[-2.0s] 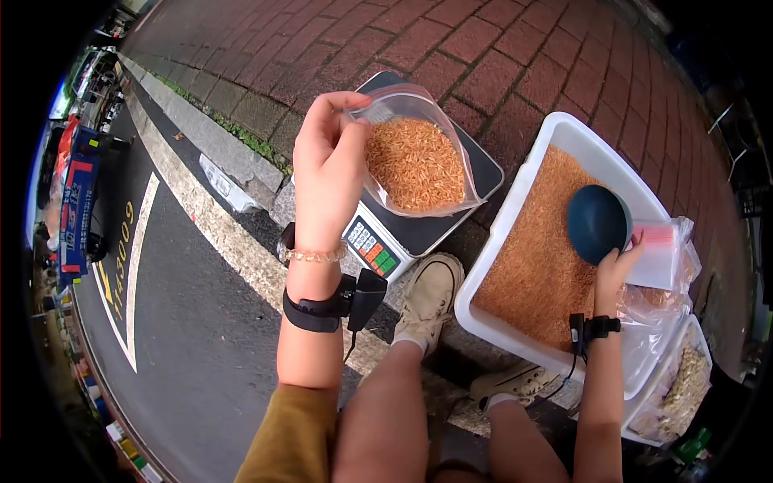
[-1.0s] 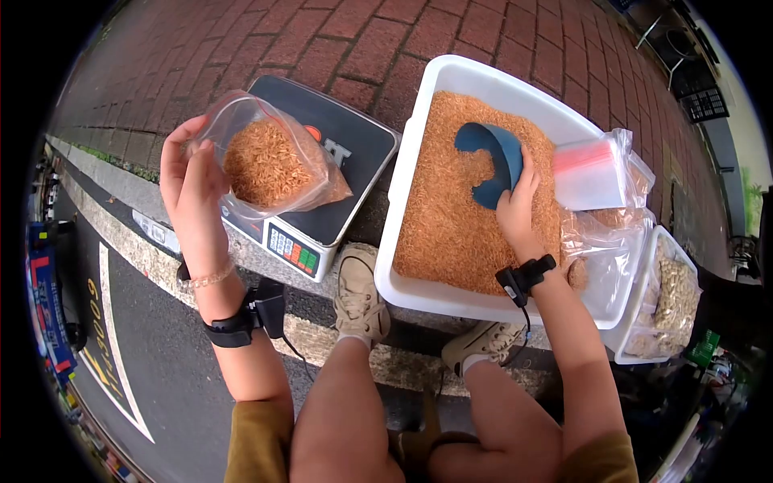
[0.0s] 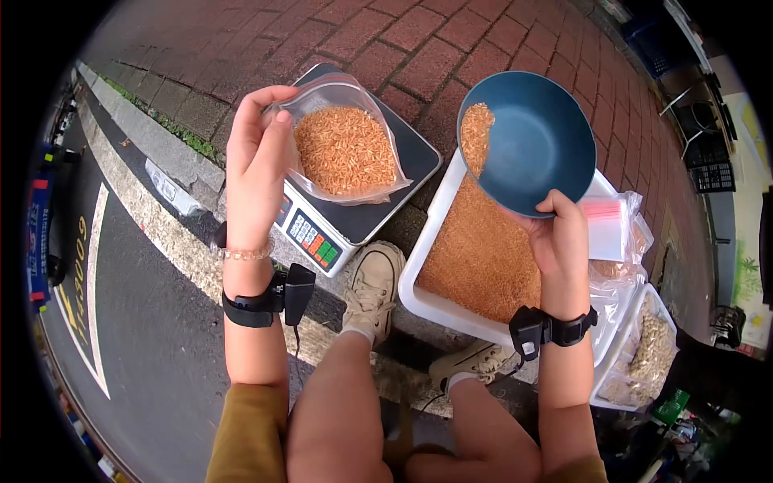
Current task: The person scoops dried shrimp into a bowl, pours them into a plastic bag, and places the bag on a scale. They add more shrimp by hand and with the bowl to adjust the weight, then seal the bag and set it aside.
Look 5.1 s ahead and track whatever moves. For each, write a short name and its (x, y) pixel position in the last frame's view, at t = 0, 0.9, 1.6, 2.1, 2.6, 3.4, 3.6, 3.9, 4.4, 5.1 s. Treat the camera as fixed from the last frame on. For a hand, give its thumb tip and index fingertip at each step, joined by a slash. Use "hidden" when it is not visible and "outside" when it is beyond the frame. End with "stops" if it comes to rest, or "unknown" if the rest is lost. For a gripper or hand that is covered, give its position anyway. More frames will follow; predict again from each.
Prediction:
dark blue bowl: (527, 142) (378, 74) (413, 70) (431, 72) (407, 74) (352, 85) (347, 88) (338, 94) (521, 62) (519, 199)
left hand: (285, 108)/(296, 89) (284, 94)/(298, 88) (253, 110)/(273, 93) (299, 184)/(282, 155) (293, 185)/(273, 148) (301, 180)/(282, 147) stops
right hand: (540, 193)/(531, 170) (445, 155)/(503, 31) (467, 150)/(523, 54) (470, 148)/(527, 79) (458, 143)/(515, 51) (427, 162)/(458, 21) unknown

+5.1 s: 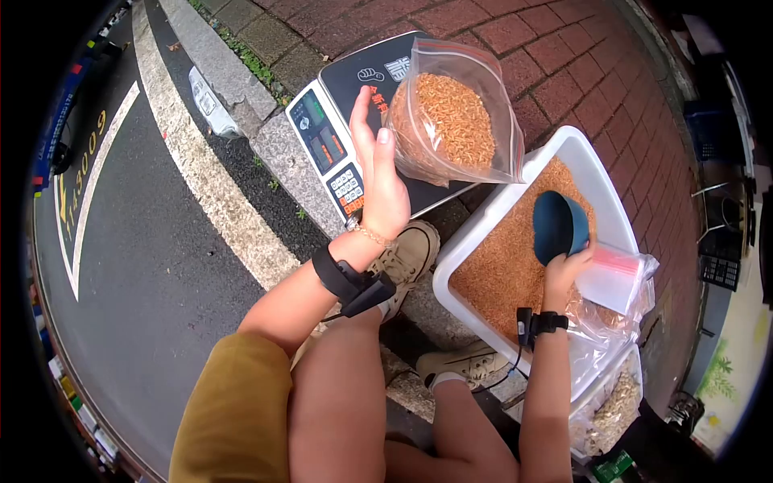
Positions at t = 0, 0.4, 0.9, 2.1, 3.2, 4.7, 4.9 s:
dark blue bowl: (559, 227) (551, 223) (582, 223) (608, 95) (576, 85) (574, 242) (574, 242)
left hand: (389, 126)/(368, 84) (381, 119)/(362, 82) (376, 116)/(359, 82) (395, 124)/(384, 90) (386, 127)/(379, 88) (402, 52)/(423, 38) (413, 59)/(435, 58)
right hand: (567, 255)/(593, 232) (558, 249)/(582, 225) (585, 254)/(611, 232) (615, 195)/(658, 153) (602, 190)/(701, 147) (503, 187)/(522, 165) (512, 176)/(520, 176)

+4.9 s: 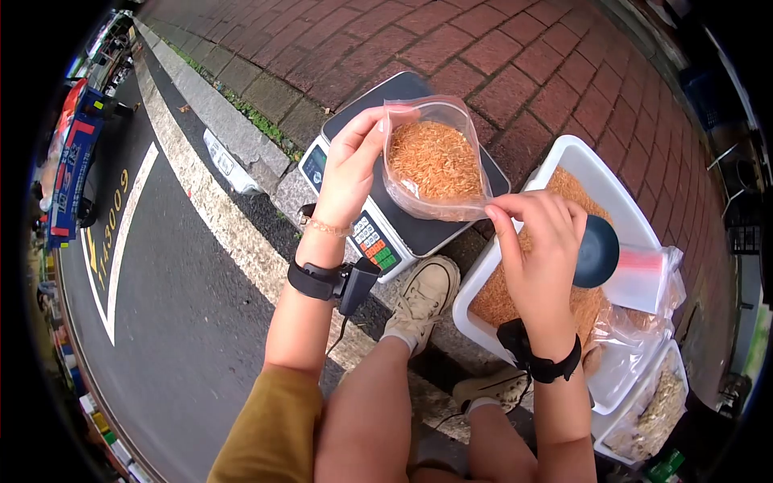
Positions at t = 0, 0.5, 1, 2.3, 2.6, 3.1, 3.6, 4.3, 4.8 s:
full zip bag of dried shrimp: (435, 161) (443, 164) (603, 326) (578, 334) (579, 342) (581, 343) (583, 342) (580, 336) (584, 335)
left hand: (388, 115)/(410, 107) (387, 116)/(396, 113) (613, 279)/(601, 267) (549, 305)/(552, 300) (555, 319)/(560, 317) (561, 326)/(570, 320) (570, 328)/(579, 327) (570, 323)/(576, 321) (580, 325)/(586, 322)
right hand: (496, 208)/(504, 206) (502, 208)/(505, 202) (651, 368)/(665, 364) (603, 364)/(609, 362) (605, 362)/(611, 361) (599, 362)/(609, 357) (600, 359)/(609, 356) (599, 352)/(605, 347) (600, 344)/(606, 342)

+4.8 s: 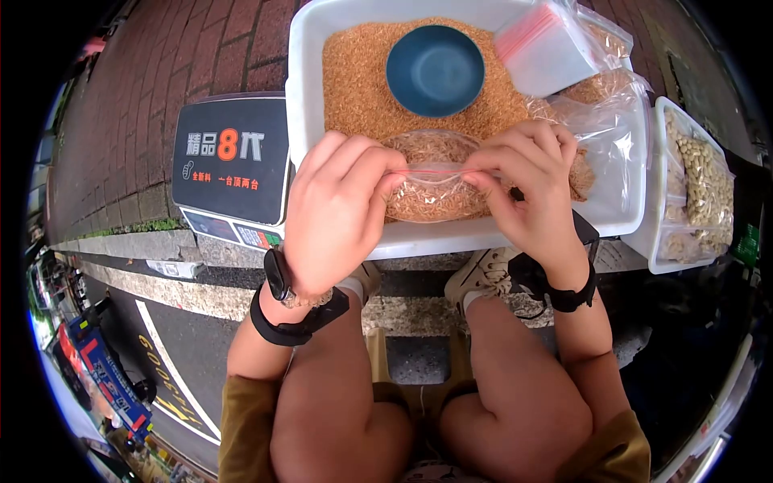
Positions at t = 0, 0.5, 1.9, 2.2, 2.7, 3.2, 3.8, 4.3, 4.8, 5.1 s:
full zip bag of dried shrimp: (432, 178) (435, 179) (408, 187) (427, 187) (438, 180) (443, 185) (440, 188) (439, 186) (441, 187) (434, 203)
mostly empty zip bag of dried shrimp: (598, 163) (598, 163) (598, 163) (598, 163) (598, 163) (598, 163) (598, 163) (604, 165) (663, 179) (734, 164)
left hand: (394, 176)/(394, 167) (415, 175)/(417, 164) (348, 188)/(358, 188) (358, 198)/(367, 198) (439, 189)/(446, 182) (436, 195)/(440, 189) (425, 200)/(423, 193) (421, 195)/(421, 190) (426, 198)/(424, 191) (454, 214)/(456, 177)
right hand: (474, 171)/(477, 162) (462, 173)/(467, 166) (426, 188)/(433, 172) (488, 197)/(490, 182) (493, 201)/(494, 184) (522, 206)/(524, 191) (629, 206)/(641, 199) (623, 209)/(631, 208) (694, 194)/(695, 199) unknown

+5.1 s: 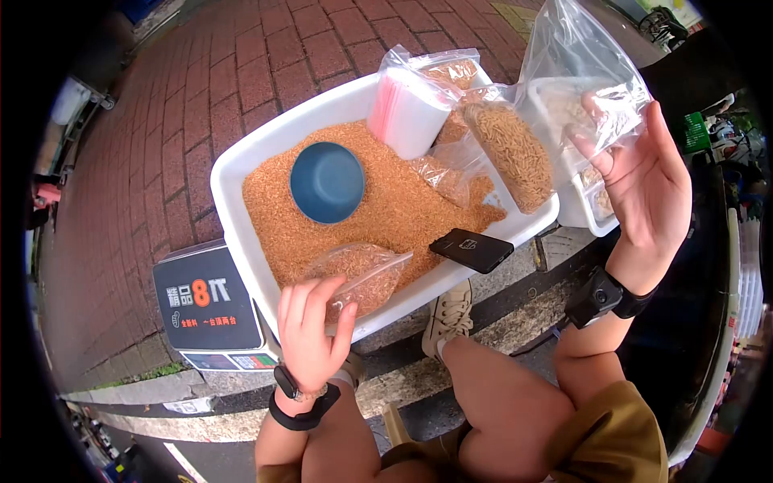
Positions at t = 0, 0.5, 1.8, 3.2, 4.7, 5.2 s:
mostly empty zip bag of dried shrimp: (550, 121) (343, 202) (334, 212) (302, 276) stops
left hand: (351, 301)/(340, 277) (220, 276)/(280, 216) (333, 316)/(275, 231) (255, 328)/(249, 327) (311, 339)/(311, 325) (283, 327)/(284, 316)
right hand: (659, 111)/(628, 81) (453, 99)/(381, 94) (448, 136)/(432, 141) (366, 296)/(353, 286) (338, 318)/(323, 311) (354, 283)/(335, 276)

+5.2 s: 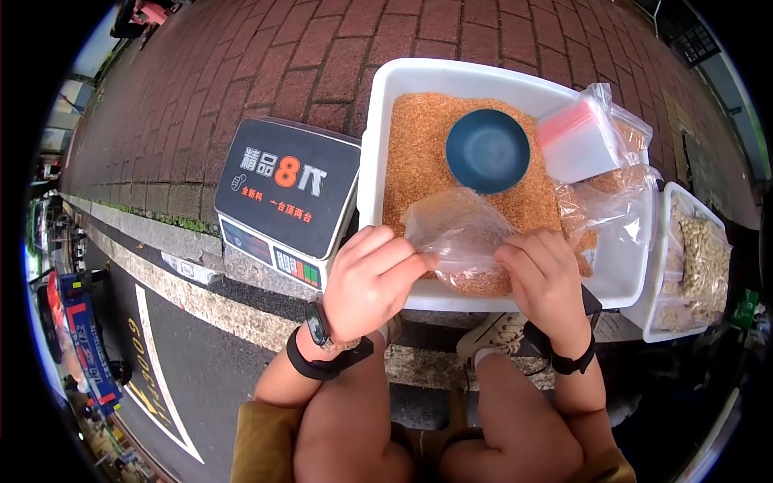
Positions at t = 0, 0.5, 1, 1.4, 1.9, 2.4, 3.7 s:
full zip bag of dried shrimp: (473, 280) (473, 280) (473, 280) (495, 256) (471, 260) (589, 239) (613, 260)
mostly empty zip bag of dried shrimp: (459, 229) (457, 217) (452, 223) (421, 138) (467, 136) stops
left hand: (414, 265)/(431, 257) (445, 251)/(454, 245) (429, 242)/(437, 239) (382, 100)/(383, 97) (429, 227)/(435, 220) (420, 261)/(433, 238) (426, 259)/(437, 242)
right hand: (511, 265)/(506, 250) (480, 256)/(477, 242) (484, 252)/(491, 242) (500, 274)/(523, 226) (482, 274)/(501, 263) (597, 244)/(632, 266) (643, 220)/(646, 221)

